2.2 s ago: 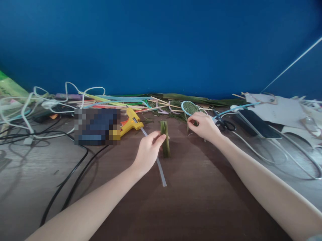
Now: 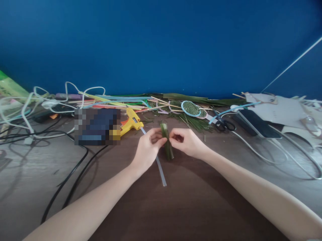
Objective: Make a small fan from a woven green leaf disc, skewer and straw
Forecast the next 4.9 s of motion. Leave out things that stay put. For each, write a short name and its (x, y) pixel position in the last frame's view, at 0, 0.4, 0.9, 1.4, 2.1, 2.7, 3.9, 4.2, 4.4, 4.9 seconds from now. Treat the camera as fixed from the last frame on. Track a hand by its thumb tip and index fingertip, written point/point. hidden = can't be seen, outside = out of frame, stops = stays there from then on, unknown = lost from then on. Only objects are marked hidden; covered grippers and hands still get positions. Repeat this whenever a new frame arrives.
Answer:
left hand: (167, 140)/(165, 133) (167, 141)/(166, 134) (167, 141)/(168, 139) (168, 142)/(169, 141) (167, 142)/(167, 143) (169, 142)/(169, 146) (170, 144)/(170, 148) (171, 144)/(174, 145) (171, 143)/(175, 143) (171, 140)/(173, 142)

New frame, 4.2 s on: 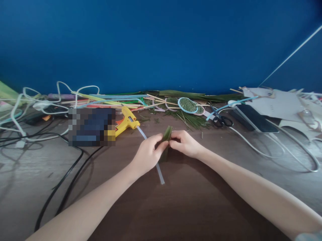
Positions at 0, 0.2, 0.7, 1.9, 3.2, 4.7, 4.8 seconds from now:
folded green leaf piece: (166, 143) (166, 141) (163, 141) (163, 136) (156, 133) stops
left hand: (167, 142)/(170, 144) (167, 142)/(171, 142) (167, 139)/(169, 141) (168, 141)/(167, 144) (161, 133)/(160, 139) (162, 134)/(161, 132) (162, 134)/(161, 133)
right hand: (170, 143)/(168, 146) (169, 142)/(165, 146) (169, 139)/(170, 143) (168, 137)/(169, 141) (171, 129)/(173, 136) (164, 139)/(166, 142) (165, 138)/(167, 141)

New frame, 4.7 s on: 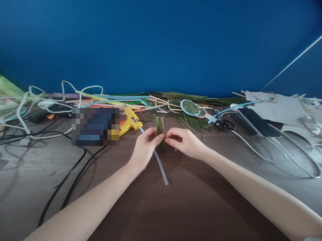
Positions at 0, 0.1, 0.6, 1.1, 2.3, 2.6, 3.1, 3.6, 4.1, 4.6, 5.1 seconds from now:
folded green leaf piece: (160, 134) (160, 134) (162, 135) (162, 135) (163, 132) (167, 132) (165, 132) (165, 134) (164, 138) (165, 139) (166, 139)
left hand: (165, 135)/(164, 134) (165, 136)/(164, 134) (165, 136)/(161, 134) (164, 134)/(161, 138) (163, 132)/(165, 133) (164, 135)/(170, 137) (163, 138)/(167, 147) (163, 136)/(162, 139) (166, 138)/(165, 140) (166, 137)/(169, 138) (167, 139)/(170, 140)
right hand: (166, 140)/(169, 143) (168, 139)/(169, 143) (200, 110)/(201, 113) (179, 118)/(178, 124) (168, 133)/(169, 137) (170, 134)/(169, 136) (169, 133)/(173, 138) (168, 135)/(172, 138) (169, 139)/(171, 142) (170, 140)/(172, 143) (171, 142)/(174, 143)

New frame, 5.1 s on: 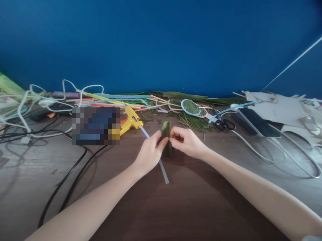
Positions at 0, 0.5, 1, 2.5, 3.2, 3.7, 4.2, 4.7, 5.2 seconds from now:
folded green leaf piece: (167, 139) (166, 138) (163, 135) (164, 136) (164, 136) (161, 134) (164, 136) (167, 138) (167, 138)
left hand: (167, 138)/(170, 140) (167, 139)/(164, 145) (166, 134)/(165, 139) (165, 135)/(160, 143) (166, 135)/(165, 141) (162, 133)/(161, 139) (164, 135)/(161, 142) (167, 137)/(163, 146) (168, 137)/(164, 147)
right hand: (172, 141)/(174, 143) (173, 140)/(176, 141) (186, 124)/(188, 126) (170, 139)/(173, 142) (174, 133)/(175, 136) (187, 122)/(186, 123) (172, 133)/(172, 137) (171, 138)/(175, 143) (172, 140)/(175, 144)

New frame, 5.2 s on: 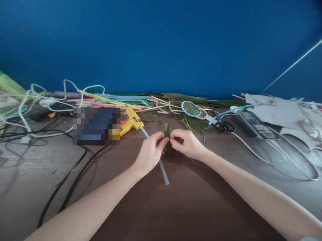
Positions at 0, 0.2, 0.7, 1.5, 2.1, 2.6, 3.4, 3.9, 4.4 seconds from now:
right hand: (172, 141)/(176, 145) (172, 141)/(175, 145) (177, 135)/(178, 138) (194, 121)/(194, 123) (179, 129)/(177, 132) (173, 140)/(175, 145) (174, 140)/(175, 144) (188, 122)/(189, 125) (189, 121)/(187, 119)

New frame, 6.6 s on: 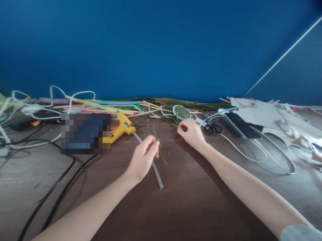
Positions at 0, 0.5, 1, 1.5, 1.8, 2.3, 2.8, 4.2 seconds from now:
left hand: (158, 143)/(156, 152) (158, 141)/(156, 148) (157, 141)/(160, 143) (156, 141)/(160, 144) (156, 144)/(161, 147) (159, 150)/(163, 153) (158, 162)/(157, 162) (156, 167)/(161, 157)
right hand: (180, 128)/(180, 131) (164, 139)/(166, 144) (174, 131)/(177, 132) (185, 126)/(186, 125) (186, 124)/(186, 124) (188, 124)/(188, 126) (189, 124)/(190, 130) (172, 140)/(170, 144)

